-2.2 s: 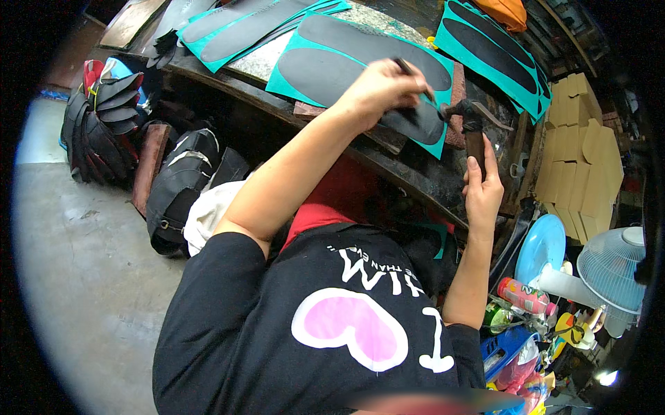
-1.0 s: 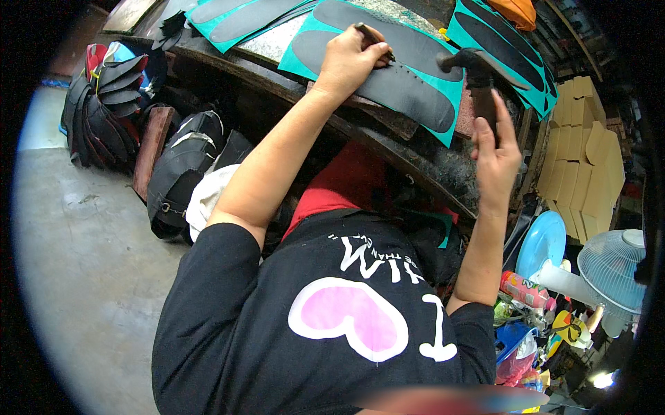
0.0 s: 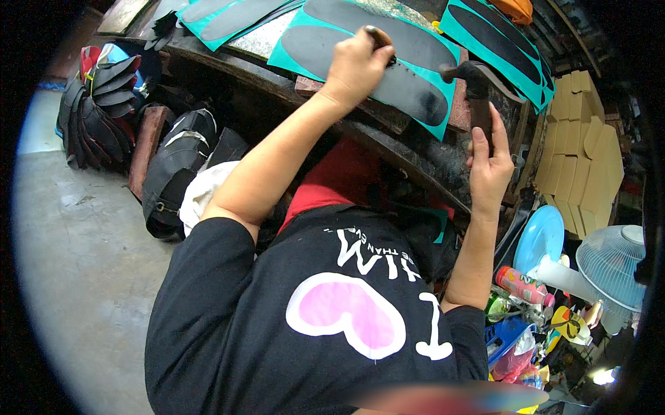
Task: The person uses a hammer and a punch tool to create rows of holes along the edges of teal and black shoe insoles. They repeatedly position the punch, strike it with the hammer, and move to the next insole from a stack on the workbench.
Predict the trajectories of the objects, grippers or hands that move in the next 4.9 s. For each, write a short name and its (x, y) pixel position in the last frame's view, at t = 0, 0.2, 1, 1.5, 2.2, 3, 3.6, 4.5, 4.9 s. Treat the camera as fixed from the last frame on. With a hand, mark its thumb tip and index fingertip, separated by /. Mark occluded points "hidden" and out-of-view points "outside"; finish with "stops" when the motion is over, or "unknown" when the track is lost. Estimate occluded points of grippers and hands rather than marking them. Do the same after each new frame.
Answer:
claw hammer with wooden handle: (479, 104) (520, 110) (478, 108) (504, 76) (463, 85) (501, 97) (476, 101) (523, 97) (506, 90)
metal hole punch: (381, 46) (390, 49) (397, 55) (366, 40) (400, 56) (390, 51) (357, 33) (388, 47) (386, 48)
left hand: (391, 47)/(386, 42) (400, 55)/(392, 46) (408, 57)/(400, 49) (379, 44)/(369, 38) (400, 60)/(397, 52) (400, 54)/(393, 48) (371, 35)/(367, 34) (396, 56)/(390, 46) (393, 52)/(386, 45)
right hand: (472, 129)/(486, 106) (508, 143)/(527, 115) (475, 133)/(489, 110) (493, 115)/(511, 84) (469, 111)/(488, 81) (494, 130)/(511, 104) (475, 127)/(485, 102) (499, 126)/(520, 95) (497, 127)/(513, 98)

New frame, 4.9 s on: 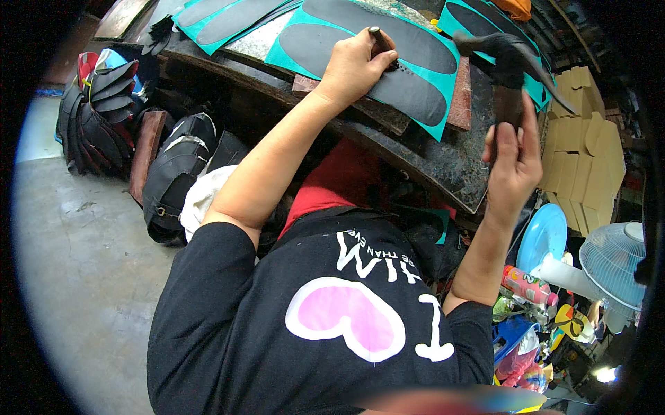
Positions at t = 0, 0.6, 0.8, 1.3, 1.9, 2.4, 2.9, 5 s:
claw hammer with wooden handle: (507, 89) (476, 94) (515, 82) (520, 93) (497, 94) (470, 95) (474, 89) hidden
metal hole punch: (384, 48) (367, 44) (370, 43) (376, 45) (378, 46) (393, 49) (369, 42) (263, 14)
left hand: (392, 52)/(385, 45) (376, 46)/(370, 41) (380, 47)/(373, 41) (384, 47)/(377, 42) (388, 49)/(381, 45) (400, 55)/(392, 45) (382, 48)/(375, 43) (276, 4)/(274, 5)
right hand: (499, 127)/(515, 96) (475, 117)/(489, 92) (506, 116)/(525, 85) (511, 131)/(530, 103) (490, 123)/(506, 95) (470, 121)/(485, 92) (476, 117)/(487, 88) (449, 78)/(436, 54)

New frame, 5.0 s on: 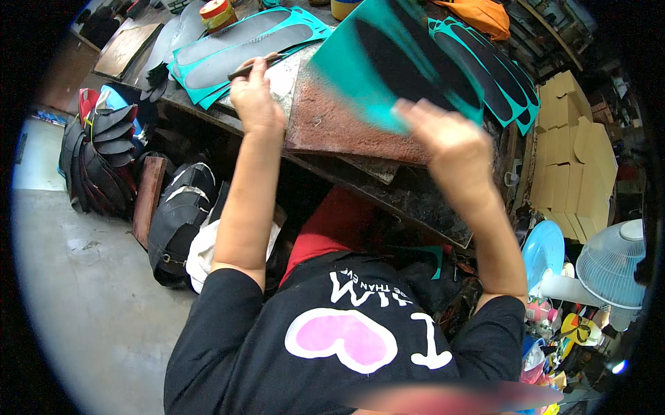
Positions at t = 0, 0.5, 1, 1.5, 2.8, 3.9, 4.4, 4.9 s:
claw hammer with wooden handle: hidden hidden hidden hidden (465, 132) (446, 115) stops
metal hole punch: (253, 67) (275, 108) (267, 122) (258, 123) (279, 56) (319, 54) (336, 45) (321, 57)
teal sheet with two black insoles: (400, 64) (361, 127) (360, 140) stops
left hand: (264, 57)/(263, 57) (283, 106)/(281, 101) (275, 120)/(273, 115) (265, 118)/(263, 113) (292, 52)/(291, 49) (328, 50)/(323, 49) (344, 43)/(340, 40) (333, 54)/(328, 54)
right hand: (431, 123)/(417, 99) (439, 107)/(451, 84) (434, 131)/(448, 108) (459, 136)/(471, 108) (460, 151)/(471, 142) (446, 133)/(459, 118) unknown

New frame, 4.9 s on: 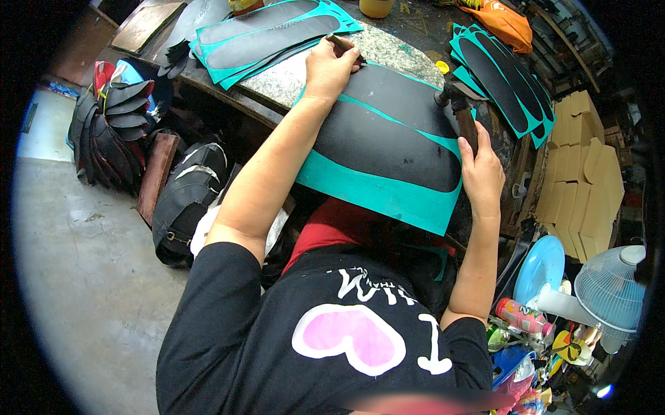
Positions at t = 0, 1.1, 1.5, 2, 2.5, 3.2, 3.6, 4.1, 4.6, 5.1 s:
claw hammer with wooden handle: (464, 119) (450, 87) (502, 55) (485, 73) (480, 86) (519, 78) (502, 80) (473, 110) stops
metal hole punch: (347, 50) (352, 47) (373, 51) (372, 51) (372, 51) (390, 57) (391, 57) (394, 48) (349, 26) (357, 51)
left hand: (359, 48)/(354, 47) (362, 45)/(359, 46) (381, 55)/(372, 47) (376, 54)/(372, 51) (385, 52)/(378, 51) (399, 60)/(391, 55) (403, 58)/(399, 57) (404, 47)/(406, 48) (359, 28)/(356, 28) (367, 51)/(362, 49)
right hand: (462, 136)/(475, 123) (449, 106)/(461, 81) (479, 92)/(500, 60) (486, 105)/(500, 77) (479, 112)/(491, 88) (500, 116)/(524, 86) (495, 112)/(514, 84) (473, 126)/(486, 108) (470, 130)/(483, 110) (470, 131)/(484, 110)

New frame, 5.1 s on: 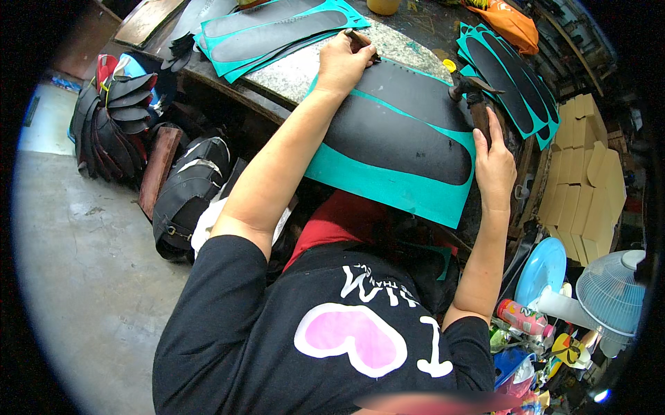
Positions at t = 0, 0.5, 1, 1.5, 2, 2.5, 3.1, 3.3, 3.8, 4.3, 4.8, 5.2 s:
claw hammer with wooden handle: (477, 109) (482, 59) (504, 70) (491, 81) (482, 90) (475, 93) (474, 95) (484, 104) (511, 65) (499, 76) (487, 83) (460, 82)
metal hole punch: (364, 47) (396, 52) (379, 47) (381, 49) (383, 47) (402, 52) (403, 54) (358, 17) (372, 45) (377, 47) (380, 47) (407, 58)
left hand: (374, 47)/(369, 45) (398, 59)/(389, 49) (387, 50)/(381, 44) (391, 50)/(385, 49) (397, 48)/(389, 49) (407, 55)/(403, 49) (410, 55)/(403, 47) (367, 18)/(366, 17) (383, 49)/(376, 43) (385, 49)/(380, 48) (396, 47)/(387, 48) (402, 60)/(398, 55)
right hand: (477, 130)/(490, 110) (470, 87)/(489, 53) (497, 100)/(517, 68) (490, 107)/(502, 83) (480, 111)/(492, 89) (472, 112)/(485, 87) (472, 116)/(484, 93) (483, 126)/(494, 108) (500, 104)/(518, 70) (497, 111)/(511, 85) (485, 109)/(497, 87) (461, 104)/(473, 79)

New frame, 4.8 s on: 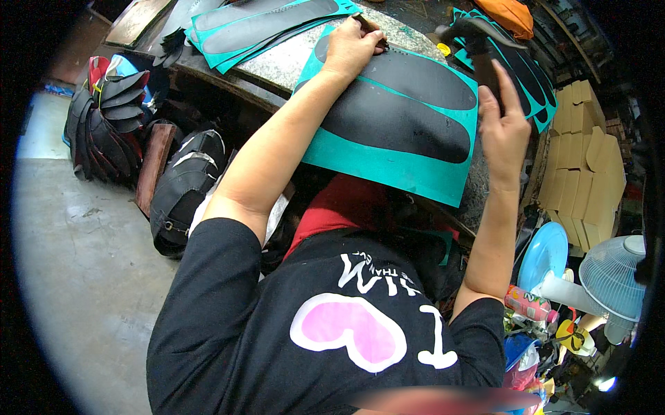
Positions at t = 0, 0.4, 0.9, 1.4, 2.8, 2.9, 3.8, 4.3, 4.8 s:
claw hammer with wooden handle: (482, 64) (455, 64) (451, 63) (475, 69) (532, 52) (450, 59) (493, 42) (522, 47) (470, 74)
metal hole punch: (372, 32) (400, 42) (403, 47) (364, 31) (391, 35) (400, 44) (384, 33) (380, 32) (371, 31)
left hand: (388, 32)/(380, 33) (395, 45)/(391, 39) (406, 53)/(402, 47) (373, 32)/(366, 31) (400, 42)/(391, 36) (405, 49)/(398, 41) (390, 40)/(381, 32) (390, 38)/(381, 30) (380, 31)/(372, 29)
right hand: (481, 90)/(492, 68) (456, 85)/(468, 60) (459, 85)/(474, 56) (477, 95)/(488, 73) (510, 88)/(534, 60) (459, 80)/(475, 49) (486, 76)/(505, 43) (500, 80)/(516, 51) (472, 96)/(481, 78)

